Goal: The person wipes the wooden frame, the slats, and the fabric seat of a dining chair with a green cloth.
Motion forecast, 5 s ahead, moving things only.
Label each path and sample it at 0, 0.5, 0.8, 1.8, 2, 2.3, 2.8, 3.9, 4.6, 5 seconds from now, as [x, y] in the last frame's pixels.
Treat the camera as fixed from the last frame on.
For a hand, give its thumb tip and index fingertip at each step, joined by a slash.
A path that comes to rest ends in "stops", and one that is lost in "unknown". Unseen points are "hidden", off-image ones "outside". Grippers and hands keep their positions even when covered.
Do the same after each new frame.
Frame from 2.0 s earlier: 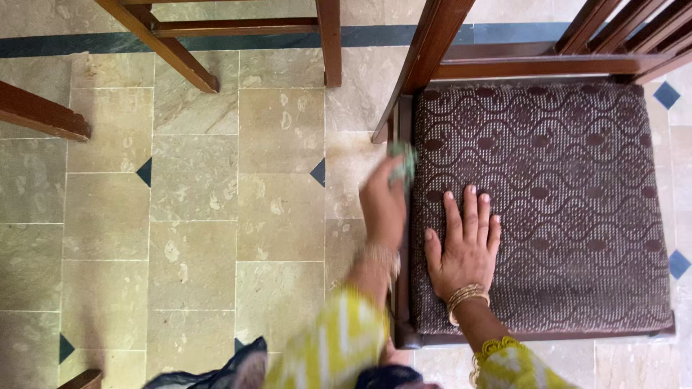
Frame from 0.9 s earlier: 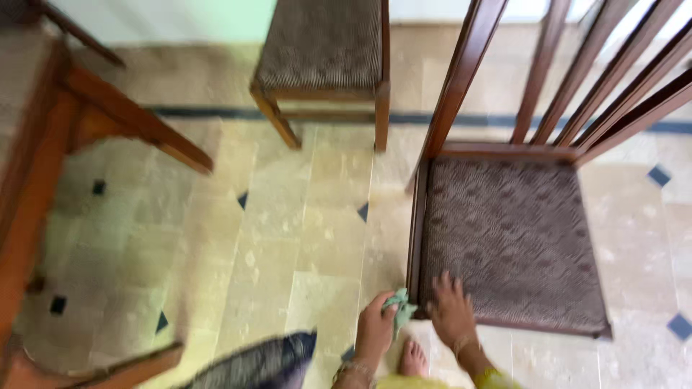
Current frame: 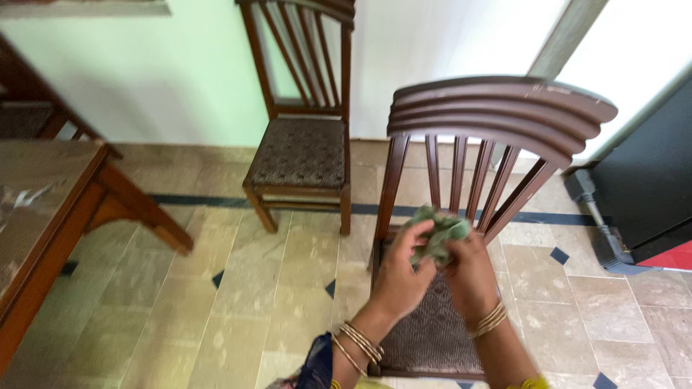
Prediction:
green cloth: [438, 234] [444, 73] [539, 79] [601, 129] [557, 131] [528, 119] [526, 160] [447, 139] [506, 121] [433, 128]
left hand: [428, 258]/[428, 225] [426, 57]/[434, 41] [460, 55]/[460, 52] [439, 71]/[427, 89] [437, 72]/[425, 90] [435, 73]/[426, 89] [438, 74]/[429, 91] [438, 76]/[430, 93] [439, 66]/[445, 97] [441, 66]/[455, 94]
right hand: [448, 239]/[444, 220] [412, 110]/[411, 88] [521, 97]/[513, 83] [595, 119]/[610, 119] [529, 128]/[539, 121] [497, 104]/[538, 109] [492, 150]/[526, 139] [427, 136]/[455, 133] [463, 120]/[506, 111] [392, 144]/[428, 117]

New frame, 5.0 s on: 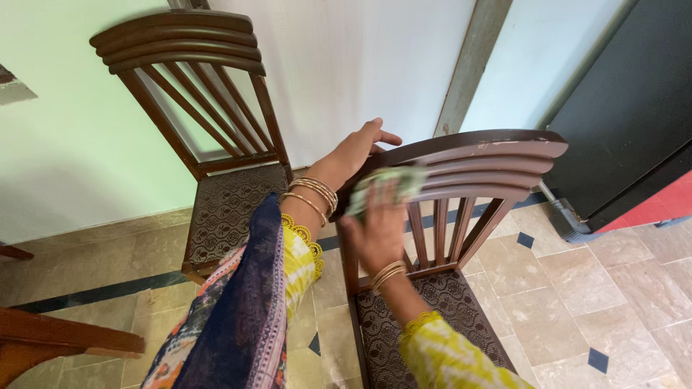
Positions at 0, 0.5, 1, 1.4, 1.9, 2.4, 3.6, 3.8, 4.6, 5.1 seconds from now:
green cloth: [387, 187] [389, 176] [366, 164] [352, 184] [390, 157] [542, 135] [432, 206] [400, 207] [455, 235] [485, 206]
left hand: [377, 120]/[401, 142] [389, 113]/[418, 132] [371, 100]/[402, 118] [366, 68]/[398, 95] [356, 74]/[388, 101] [390, 123]/[377, 146] [389, 128]/[377, 147] [387, 127]/[374, 148] [390, 128]/[377, 144] [457, 161]/[453, 126]
right hand: [347, 214]/[378, 176] [344, 204]/[368, 173] [335, 202]/[338, 182] [339, 228]/[332, 213] [380, 161]/[383, 147] [546, 130]/[541, 121] [418, 186]/[448, 201] [381, 196]/[419, 199] [466, 221]/[468, 234] [462, 187]/[489, 186]

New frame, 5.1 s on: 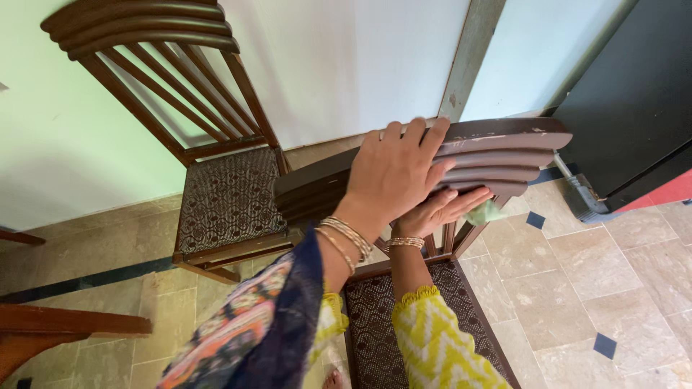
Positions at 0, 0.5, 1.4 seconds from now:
green cloth: [483, 212] [483, 255] [479, 242]
right hand: [455, 191]/[490, 186] [485, 228]/[498, 240] [498, 232]/[496, 229]

